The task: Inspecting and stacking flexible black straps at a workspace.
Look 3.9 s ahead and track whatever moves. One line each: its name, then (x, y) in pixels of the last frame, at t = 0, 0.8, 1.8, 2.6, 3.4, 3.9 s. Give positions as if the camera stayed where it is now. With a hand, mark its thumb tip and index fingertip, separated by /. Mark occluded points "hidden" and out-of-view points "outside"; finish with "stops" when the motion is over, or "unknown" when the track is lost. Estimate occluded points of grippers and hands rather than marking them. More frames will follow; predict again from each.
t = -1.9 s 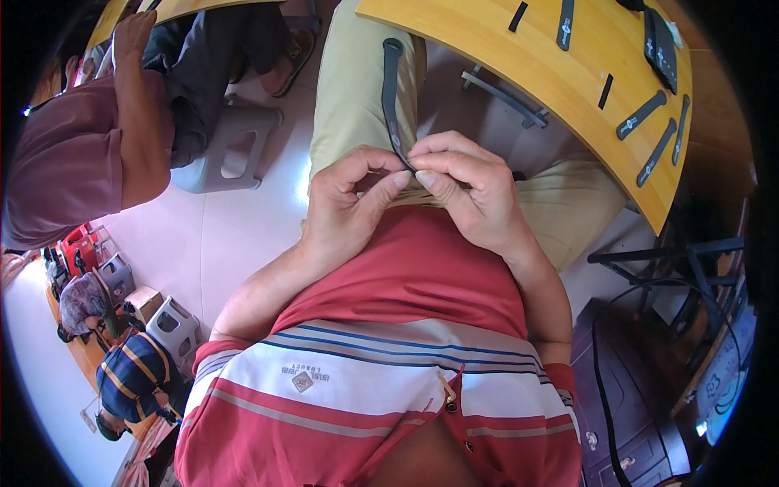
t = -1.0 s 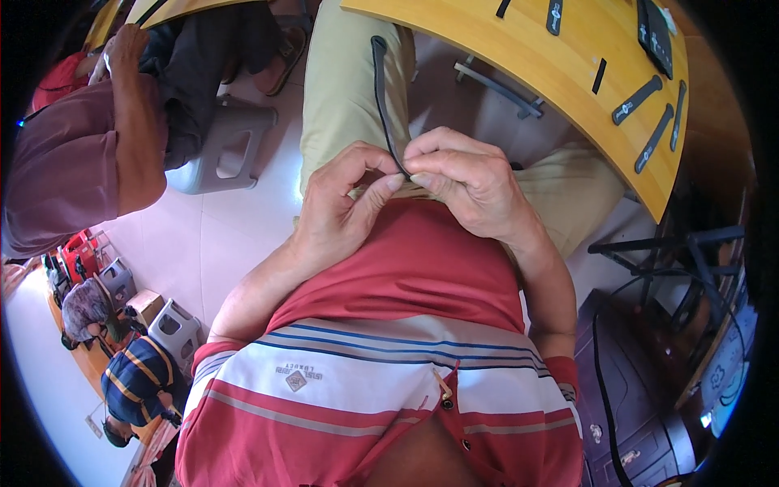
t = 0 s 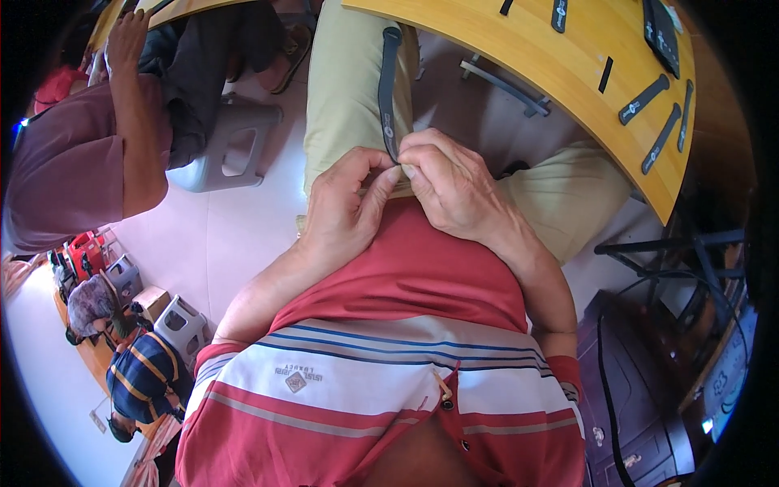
black hook-and-loop strap with logo: (386, 95) (394, 104) (395, 97) (399, 104) (406, 98) (541, 127)
black hook-and-loop strap with logo: (386, 97) (394, 105) (395, 104) (400, 115) (400, 116) (416, 185)
left hand: (394, 175)/(389, 169) (388, 168)/(383, 169) (384, 168)/(382, 166) (394, 171)/(390, 169) (405, 168)/(401, 166) (344, 235)/(334, 244)
right hand: (411, 171)/(410, 159) (402, 165)/(402, 158) (399, 169)/(401, 157) (396, 165)/(398, 150) (419, 144)/(418, 148) (525, 111)/(525, 108)

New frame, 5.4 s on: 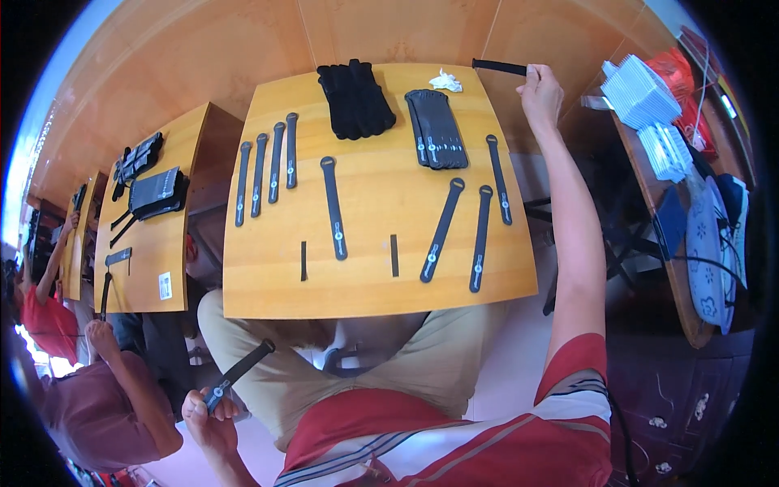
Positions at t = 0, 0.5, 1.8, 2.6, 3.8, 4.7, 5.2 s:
black hook-and-loop strap with logo: (502, 67) (470, 84) (456, 105) stops
black hook-and-loop strap with logo: (239, 370) (251, 347) (310, 432) (301, 365) (268, 361) (257, 326) (265, 289)
black hook-and-loop strap with logo: (333, 207) (333, 207) (333, 207) (333, 207) (357, 196) (312, 289) (343, 246)
left hand: (193, 404)/(204, 412) (207, 373)/(217, 385) (357, 422)/(351, 418) (265, 350)/(261, 344) (264, 328)/(278, 335) (265, 290)/(267, 291) (288, 250)/(289, 258)
right hand: (530, 66)/(528, 69) (486, 99)/(487, 99) (340, 418)/(329, 411) (363, 296)/(365, 288) (373, 230)/(383, 220) (372, 284)/(374, 283) (400, 237)/(400, 234)

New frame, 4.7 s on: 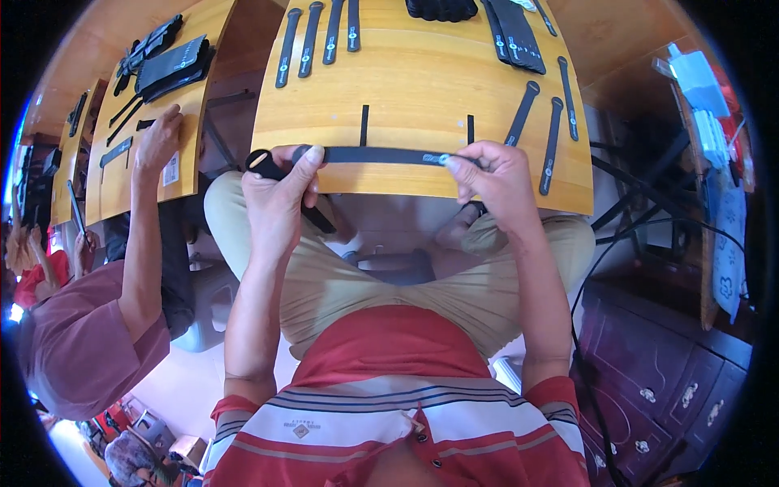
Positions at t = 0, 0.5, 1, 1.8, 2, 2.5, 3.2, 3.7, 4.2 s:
black hook-and-loop strap with logo: (296, 201) (304, 162) (303, 152) (301, 141) (302, 139) (303, 143) (303, 143) (303, 139) hidden
black hook-and-loop strap with logo: (380, 155) (411, 116) (409, 114) (411, 110) (411, 108) (408, 109) (407, 108) (410, 108) (410, 113)
left hand: (315, 153)/(316, 157) (342, 116)/(339, 127) (343, 115)/(340, 122) stops
right hand: (448, 160)/(447, 162) (472, 122)/(469, 121) (476, 126)/(476, 123) stops

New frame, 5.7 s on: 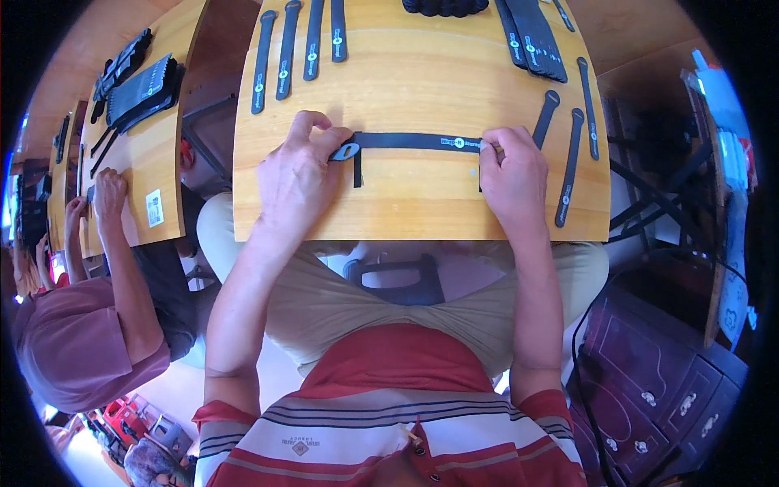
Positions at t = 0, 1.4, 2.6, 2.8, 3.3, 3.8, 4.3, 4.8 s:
black hook-and-loop strap with logo: (298, 178) (290, 182) (296, 184) (296, 184) (292, 181) (303, 289) (369, 228) (404, 184)
left hand: (338, 149)/(344, 138) (341, 158)/(336, 152) (361, 178)/(365, 146) (356, 177)/(362, 144) (350, 170)/(352, 139) (195, 215)/(256, 189) (278, 196)/(291, 183) (336, 192)/(335, 180)
right hand: (490, 145)/(489, 143) (485, 141)/(489, 141) (411, 164)/(422, 130) (402, 182)/(428, 134) (439, 178)/(468, 132) (346, 327)/(338, 244) (440, 251)/(431, 225) (483, 193)/(472, 190)

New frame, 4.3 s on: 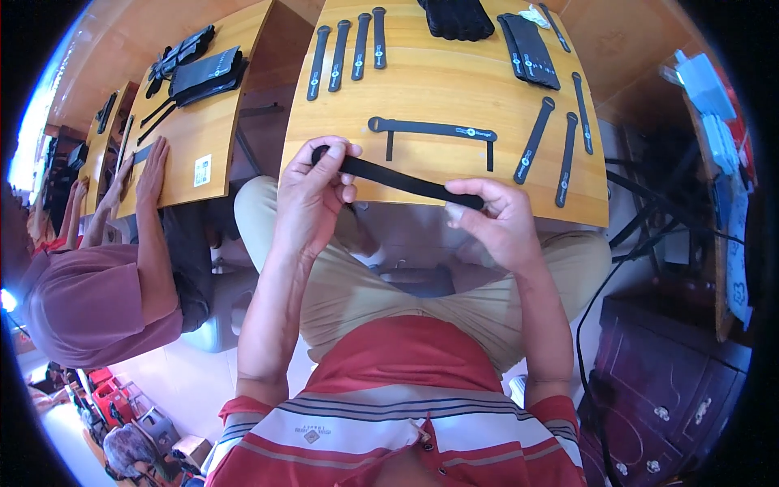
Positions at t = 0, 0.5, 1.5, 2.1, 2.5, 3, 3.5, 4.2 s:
black hook-and-loop strap with logo: (397, 180) (426, 155) (430, 135) (430, 138) stops
left hand: (329, 146)/(339, 140) (372, 159)/(371, 151) (369, 136)/(369, 135) (371, 139)/(370, 136) (368, 141)/(366, 141) (368, 141)/(366, 138) (364, 141)/(361, 139) (360, 141)/(358, 140)
right hand: (454, 206)/(446, 187) (488, 164)/(480, 165) (497, 144)/(498, 141) (498, 148)/(499, 142) (497, 149)/(498, 143) (498, 151)/(499, 144) (497, 152)/(500, 147) (496, 151)/(501, 152)

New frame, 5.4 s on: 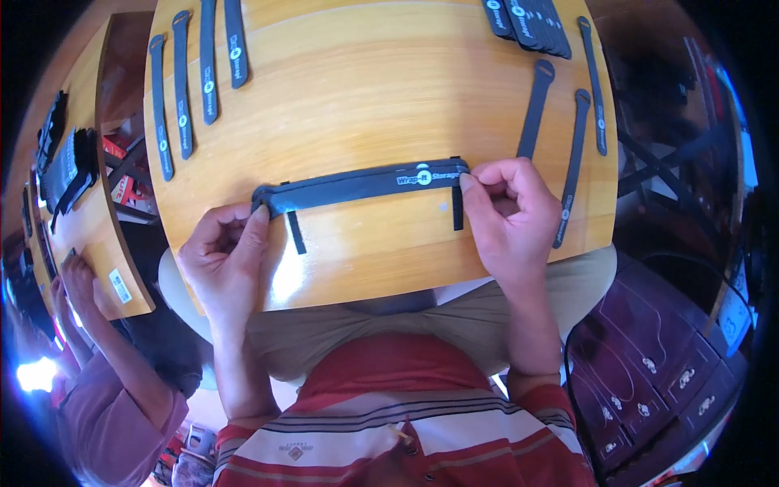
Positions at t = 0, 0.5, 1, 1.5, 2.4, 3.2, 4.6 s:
right hand: (467, 177)/(480, 180) (470, 177)/(482, 182) (471, 176)/(482, 181) (468, 176)/(478, 180) (469, 171)/(473, 167) (466, 183)/(470, 168) (468, 259)/(500, 219)

